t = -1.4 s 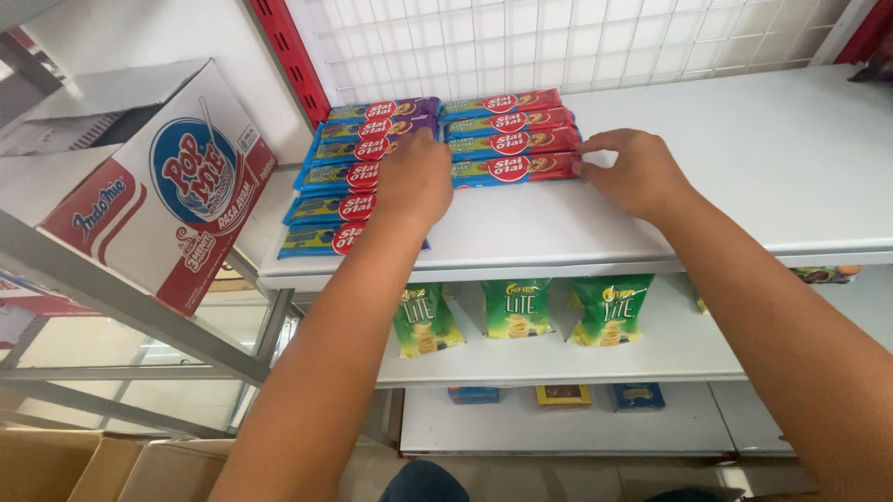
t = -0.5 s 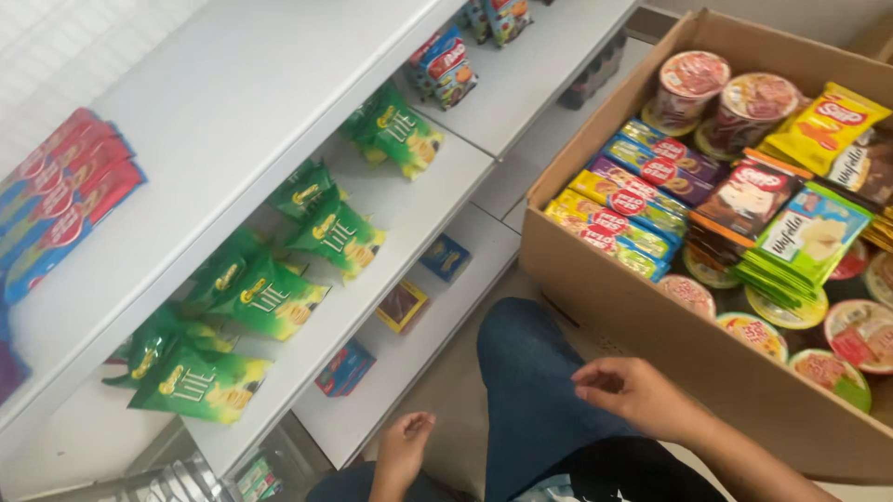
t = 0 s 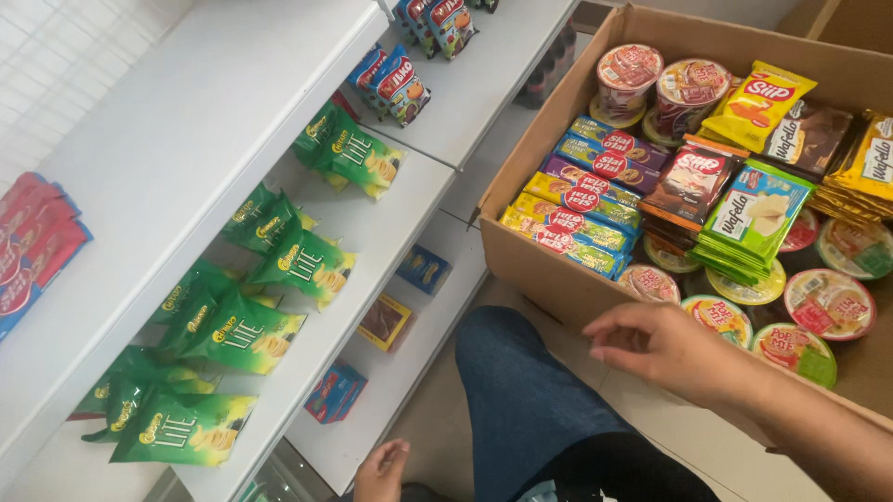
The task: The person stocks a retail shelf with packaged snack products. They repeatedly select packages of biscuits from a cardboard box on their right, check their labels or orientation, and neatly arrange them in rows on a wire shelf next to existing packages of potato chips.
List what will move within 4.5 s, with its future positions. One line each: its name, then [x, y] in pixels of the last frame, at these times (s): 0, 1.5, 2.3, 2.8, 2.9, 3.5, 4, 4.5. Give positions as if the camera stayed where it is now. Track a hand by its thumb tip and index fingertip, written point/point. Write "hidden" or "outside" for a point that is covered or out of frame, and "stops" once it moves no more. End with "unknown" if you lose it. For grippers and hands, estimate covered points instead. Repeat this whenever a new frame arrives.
blue and purple Slai O'lai biscuit pack: [618, 142] [601, 142] [638, 289] [627, 270] [630, 270] [663, 259] [661, 269] [596, 279]
left hand: [405, 445]/[405, 444] [407, 451]/[402, 446] [554, 280]/[553, 263] [535, 265]/[534, 261] [535, 267]/[528, 258] [544, 274]/[546, 276] [563, 305]/[550, 287] [507, 301]/[494, 277]
right hand: [595, 356]/[582, 339] [623, 131]/[622, 135] [695, 288]/[680, 281] [728, 275]/[724, 271] [728, 276]/[731, 270] [766, 261]/[777, 271] [767, 272]/[779, 284] [694, 277]/[681, 256]

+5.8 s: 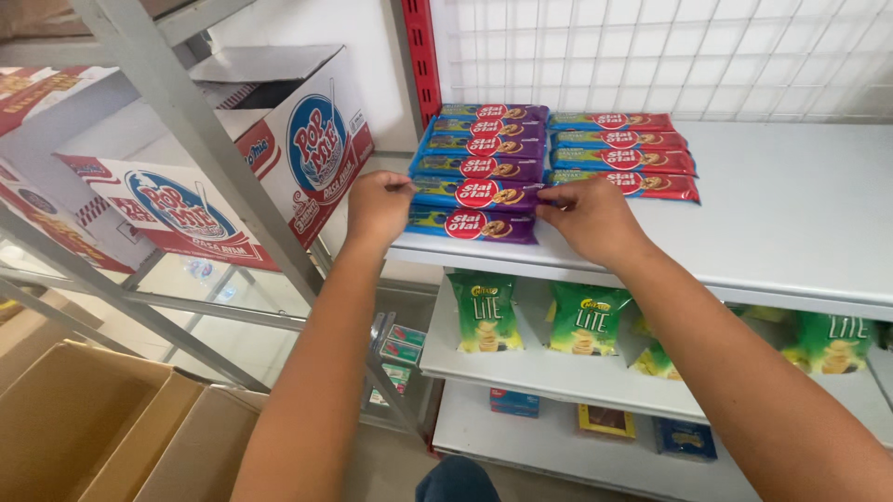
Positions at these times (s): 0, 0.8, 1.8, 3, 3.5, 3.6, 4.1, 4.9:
left hand: [415, 189]/[413, 183] [407, 183]/[404, 177] outside unknown
right hand: [543, 211]/[538, 194] [536, 209]/[534, 195] outside outside outside outside outside outside

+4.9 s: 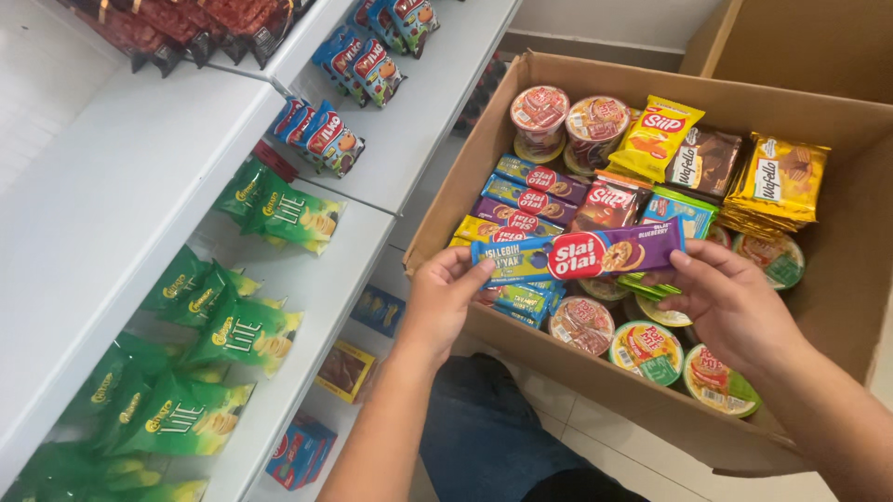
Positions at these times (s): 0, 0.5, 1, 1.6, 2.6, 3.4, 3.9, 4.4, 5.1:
blue and purple Slai O'lai biscuit pack: [576, 255] [577, 265] [592, 266] [596, 275] [389, 306] outside outside outside hidden
left hand: [493, 263]/[488, 260] [485, 263]/[488, 256] [496, 292]/[488, 290] [502, 295]/[498, 286] [294, 356]/[298, 343] outside outside outside outside
right hand: [674, 261]/[675, 252] [672, 271]/[676, 265] [686, 268]/[694, 273] [687, 273]/[694, 267] [499, 281]/[493, 253] outside outside outside [482, 406]/[471, 384]

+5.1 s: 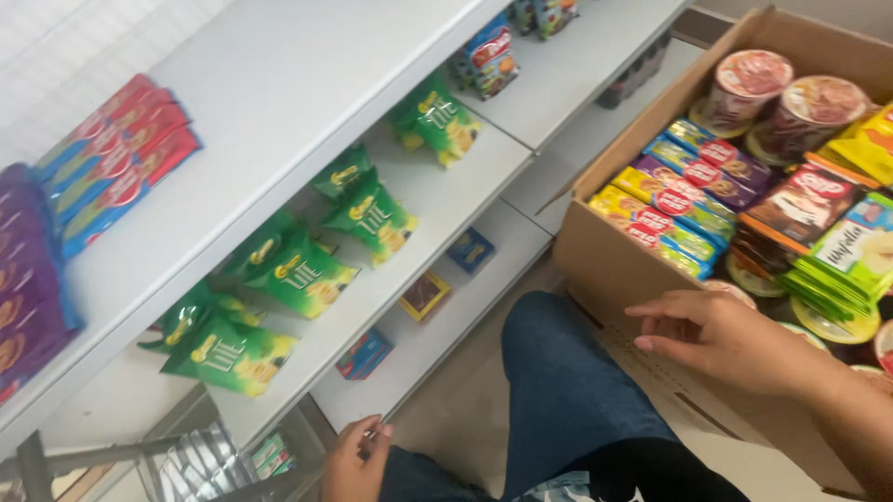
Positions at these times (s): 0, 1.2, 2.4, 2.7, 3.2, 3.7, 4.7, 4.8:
blue and purple Slai O'lai biscuit pack: [719, 152] [710, 159] [759, 159] [784, 241] [745, 243] stops
left hand: [387, 429]/[382, 419] [424, 422]/[413, 404] [566, 300]/[557, 294] [692, 211]/[684, 192] [662, 209]/[651, 205] [658, 221]/[648, 220] [650, 231]/[648, 223] [651, 229]/[649, 221]
right hand: [640, 342]/[624, 321] [722, 176]/[735, 162] [799, 160]/[788, 153] [833, 249]/[806, 228] [847, 275]/[851, 260] [857, 271]/[864, 262] stops

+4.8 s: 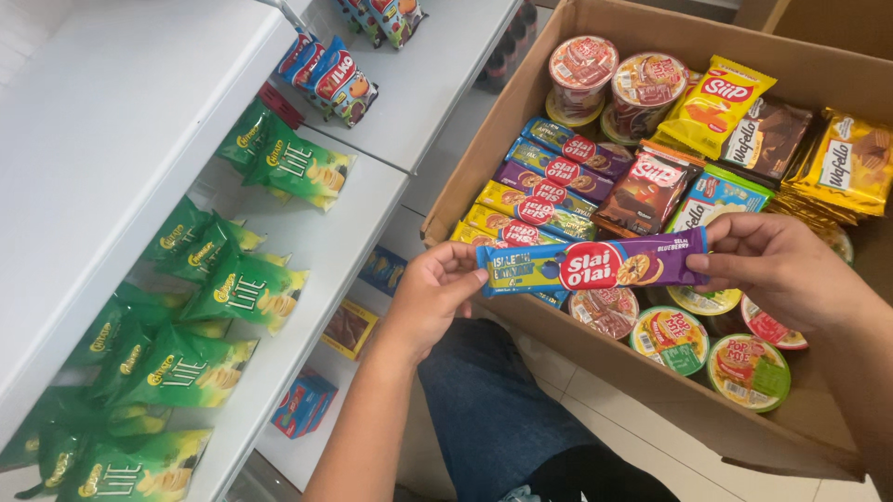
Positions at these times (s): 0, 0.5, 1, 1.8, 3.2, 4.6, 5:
blue and purple Slai O'lai biscuit pack: [590, 265] [604, 264] [604, 275] [443, 304] outside outside outside
left hand: [488, 271]/[488, 260] [495, 286]/[491, 281] [498, 308]/[486, 296] [346, 359]/[344, 348] outside outside outside
right hand: [696, 264]/[695, 254] [711, 268]/[720, 264] [719, 274]/[728, 290] [552, 296]/[539, 257] outside outside outside

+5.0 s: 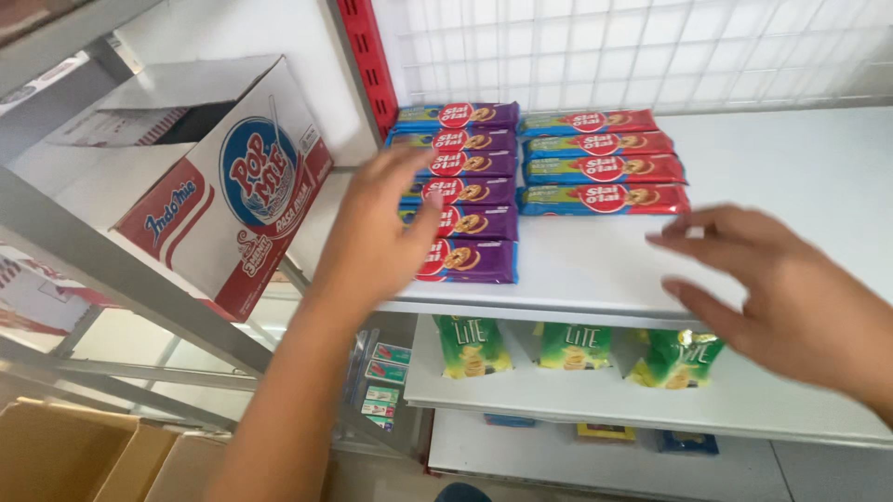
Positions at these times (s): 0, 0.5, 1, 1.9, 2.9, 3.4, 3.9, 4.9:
left hand: [435, 194]/[435, 151] outside outside outside outside outside outside outside
right hand: [673, 289]/[652, 242] outside outside outside outside outside outside unknown

